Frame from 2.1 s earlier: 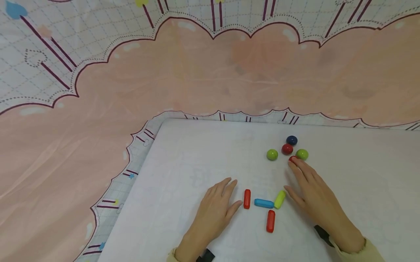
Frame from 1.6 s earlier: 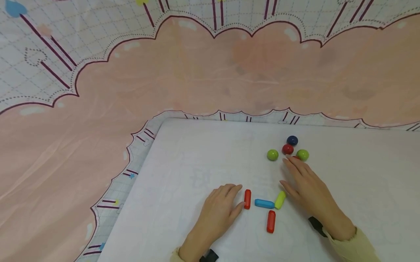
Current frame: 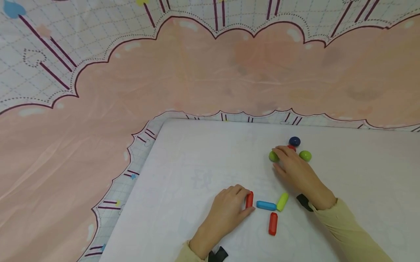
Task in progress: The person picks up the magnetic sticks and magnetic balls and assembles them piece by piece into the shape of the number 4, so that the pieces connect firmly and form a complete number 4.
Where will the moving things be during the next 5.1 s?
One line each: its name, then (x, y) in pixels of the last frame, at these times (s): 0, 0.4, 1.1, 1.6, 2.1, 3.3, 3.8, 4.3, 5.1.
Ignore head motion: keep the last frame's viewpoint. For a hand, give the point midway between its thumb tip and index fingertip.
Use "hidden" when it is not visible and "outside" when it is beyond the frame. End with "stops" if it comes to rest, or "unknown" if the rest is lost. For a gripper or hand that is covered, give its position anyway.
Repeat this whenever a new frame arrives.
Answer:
red magnetic stick: (249, 200) (249, 200) (251, 199) (251, 199) (252, 199) (246, 181) (249, 176) (254, 175) (255, 176)
green magnetic ball: (274, 156) (274, 156) (274, 157) (274, 158) (275, 158) (279, 163) (277, 168) (274, 173) (271, 175)
left hand: (247, 202) (247, 201) (244, 200) (244, 200) (246, 200) (241, 182) (245, 177) (248, 176) (250, 177)
right hand: (269, 159) (270, 158) (270, 158) (269, 158) (270, 159) (274, 165) (273, 172) (269, 176) (266, 178)

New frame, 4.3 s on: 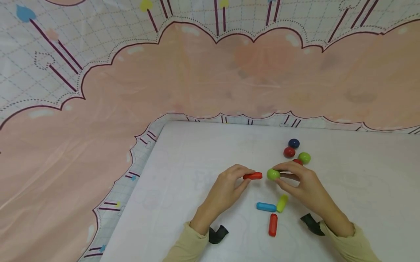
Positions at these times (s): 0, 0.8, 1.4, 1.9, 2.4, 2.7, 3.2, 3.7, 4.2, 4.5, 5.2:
red magnetic stick: (253, 176) (255, 177) (255, 177) (255, 178) (258, 179) (261, 181) (265, 182) stops
green magnetic ball: (273, 175) (271, 176) (270, 176) (270, 177) (273, 179) (276, 181) (279, 182) stops
left hand: (248, 177) (250, 178) (250, 179) (250, 180) (252, 179) (254, 175) (261, 166) (274, 157) (280, 151) (285, 150) (289, 152)
right hand: (269, 177) (266, 179) (266, 179) (265, 180) (267, 182) (270, 183) (274, 182) stops

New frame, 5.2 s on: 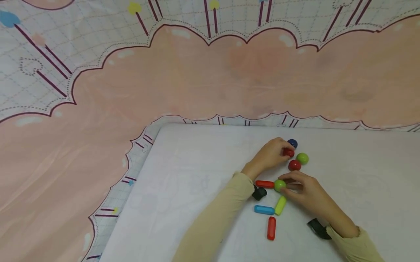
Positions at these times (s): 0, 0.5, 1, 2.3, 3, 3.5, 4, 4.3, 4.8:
red magnetic ball: (288, 153) (285, 154) (277, 154) (255, 160) (247, 171) (243, 177) stops
left hand: (287, 154) (285, 156) (276, 153) (253, 160) (245, 170) (241, 176) stops

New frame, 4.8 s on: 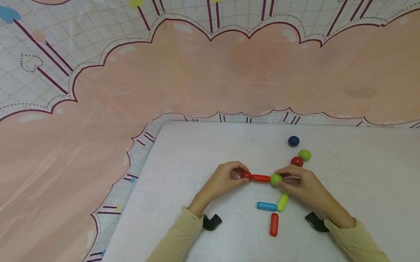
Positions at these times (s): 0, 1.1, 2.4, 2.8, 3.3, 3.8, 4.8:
right hand: (271, 180) (269, 181) (276, 185) (275, 197) (275, 204) (277, 206) (278, 202)

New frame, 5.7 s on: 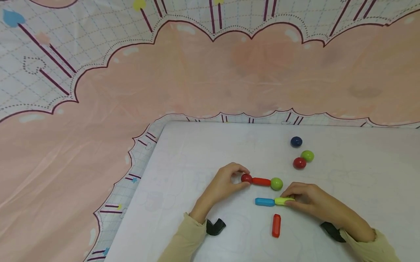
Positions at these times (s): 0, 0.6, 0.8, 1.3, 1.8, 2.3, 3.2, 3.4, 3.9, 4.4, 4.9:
red magnetic ball: (246, 179) (247, 188) (248, 190) (247, 187) (246, 181) (246, 181) (247, 178) stops
yellow-green magnetic stick: (284, 201) (282, 200) (282, 199) (281, 199) (279, 199) (276, 198) (273, 191) (272, 189) (273, 184) (270, 178) (267, 174)
left hand: (245, 179) (252, 191) (252, 195) (252, 190) (258, 200) (257, 203) (245, 185) (243, 177) stops
right hand: (278, 201) (276, 200) (276, 200) (275, 200) (273, 200) (270, 198) (268, 192) (268, 191) (269, 186) (266, 180) (263, 175)

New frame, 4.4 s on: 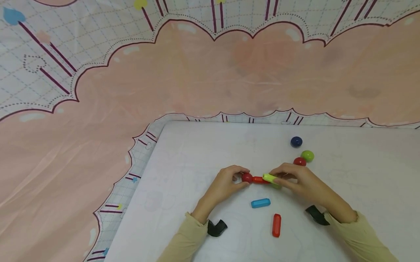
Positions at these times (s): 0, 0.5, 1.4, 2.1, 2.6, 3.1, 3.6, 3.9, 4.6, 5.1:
yellow-green magnetic stick: (270, 178) (268, 174) (261, 164) (256, 162) (250, 164) stops
right hand: (266, 180) (263, 175) (257, 165) (248, 159) (244, 160) (241, 162) (240, 163) (241, 163) (242, 163) (247, 165)

